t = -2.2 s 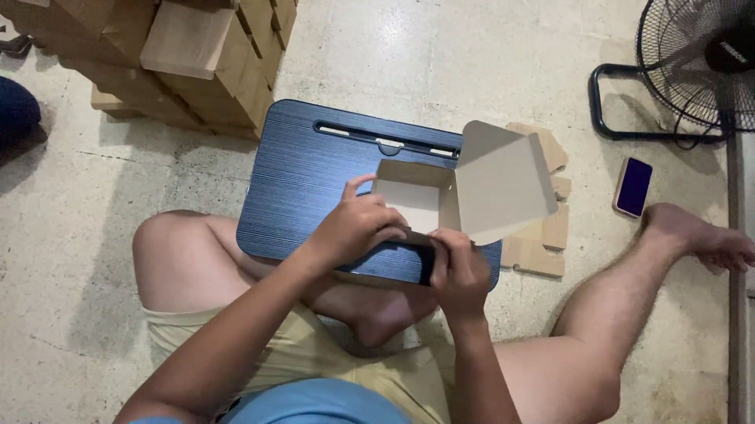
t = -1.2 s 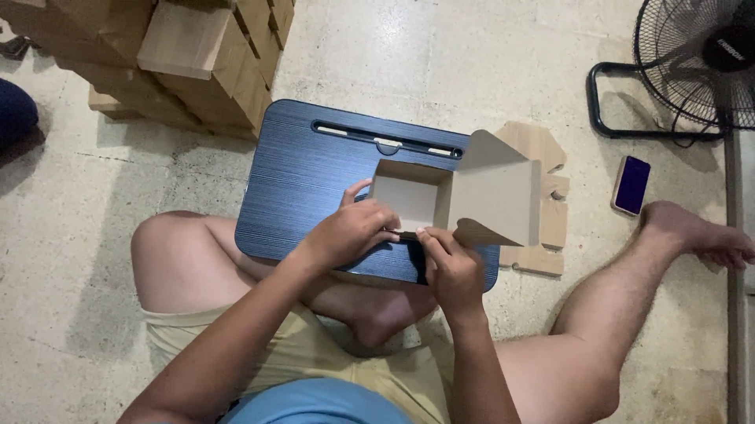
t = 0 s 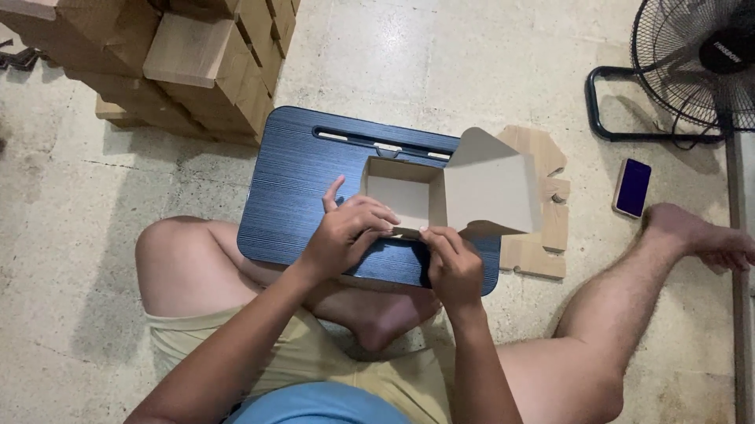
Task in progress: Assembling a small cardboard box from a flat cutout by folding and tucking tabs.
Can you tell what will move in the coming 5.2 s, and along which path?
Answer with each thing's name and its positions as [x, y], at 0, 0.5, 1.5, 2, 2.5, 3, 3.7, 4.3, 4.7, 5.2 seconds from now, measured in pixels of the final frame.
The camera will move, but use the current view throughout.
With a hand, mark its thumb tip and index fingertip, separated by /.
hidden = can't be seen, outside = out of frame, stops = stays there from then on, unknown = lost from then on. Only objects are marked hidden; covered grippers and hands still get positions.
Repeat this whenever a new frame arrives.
small wood-grain cardboard box: [432, 198] [429, 200] [431, 206] [432, 204] [423, 204] [387, 219] [388, 255] [379, 252] [382, 234] [392, 246]
left hand: [390, 231]/[390, 232] [391, 239]/[393, 235] [392, 227]/[395, 222] [404, 248]/[405, 244] [408, 261]/[382, 205] [382, 260]/[339, 198] [389, 317]/[376, 245] [341, 211]/[352, 211] [335, 205]/[355, 204] [364, 257]/[366, 198]
right hand: [432, 239]/[421, 237] [423, 243]/[413, 238] [420, 243]/[408, 242] [423, 242]/[411, 245] [410, 238]/[403, 239] [441, 257]/[493, 232] [414, 260]/[427, 255] [394, 346]/[426, 260] [423, 264]/[419, 237] [422, 262]/[435, 233]

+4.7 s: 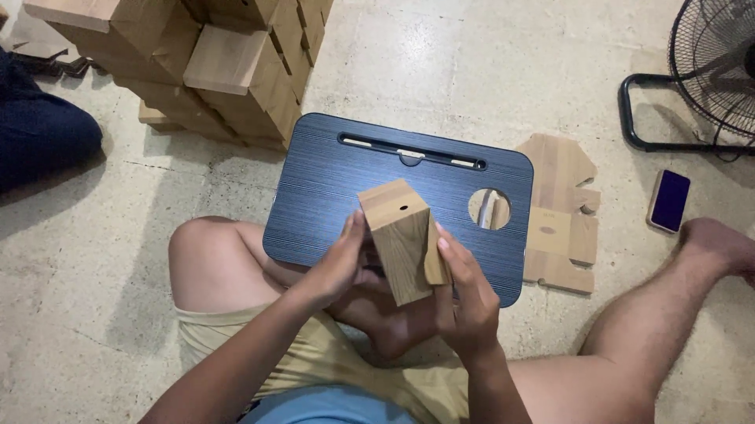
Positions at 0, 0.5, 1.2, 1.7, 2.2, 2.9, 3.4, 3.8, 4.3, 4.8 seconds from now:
small wood-grain cardboard box: [403, 240] [414, 253] [406, 269] [416, 274] [419, 274] [387, 259] [352, 247] [302, 171] [189, 31] [189, 39]
left hand: [358, 210]/[377, 209] [385, 262]/[388, 204] [395, 307]/[392, 244] [405, 319]/[403, 246] [410, 316]/[408, 250] [386, 315]/[363, 211] [364, 295]/[332, 203] [312, 255]/[263, 179] [300, 232]/[294, 209] [298, 229]/[292, 220]
right hand: [444, 272]/[440, 244] [443, 270]/[456, 241] [448, 292]/[430, 272] [475, 337]/[460, 246] [488, 355]/[467, 239] [423, 314]/[419, 251] [392, 304]/[394, 248] [327, 225]/[352, 170] [228, 76]/[219, 19] [227, 94]/[224, 27]

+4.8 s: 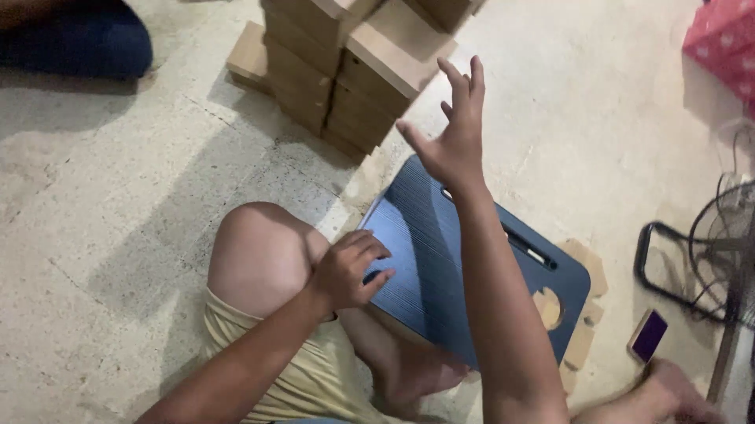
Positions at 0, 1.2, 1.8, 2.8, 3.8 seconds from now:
left hand: [394, 270]/[388, 257] [498, 315]/[503, 309] stops
right hand: [397, 121]/[436, 64] [537, 340]/[575, 346] [539, 341]/[575, 351] [541, 334]/[580, 343] [561, 341]/[581, 351]

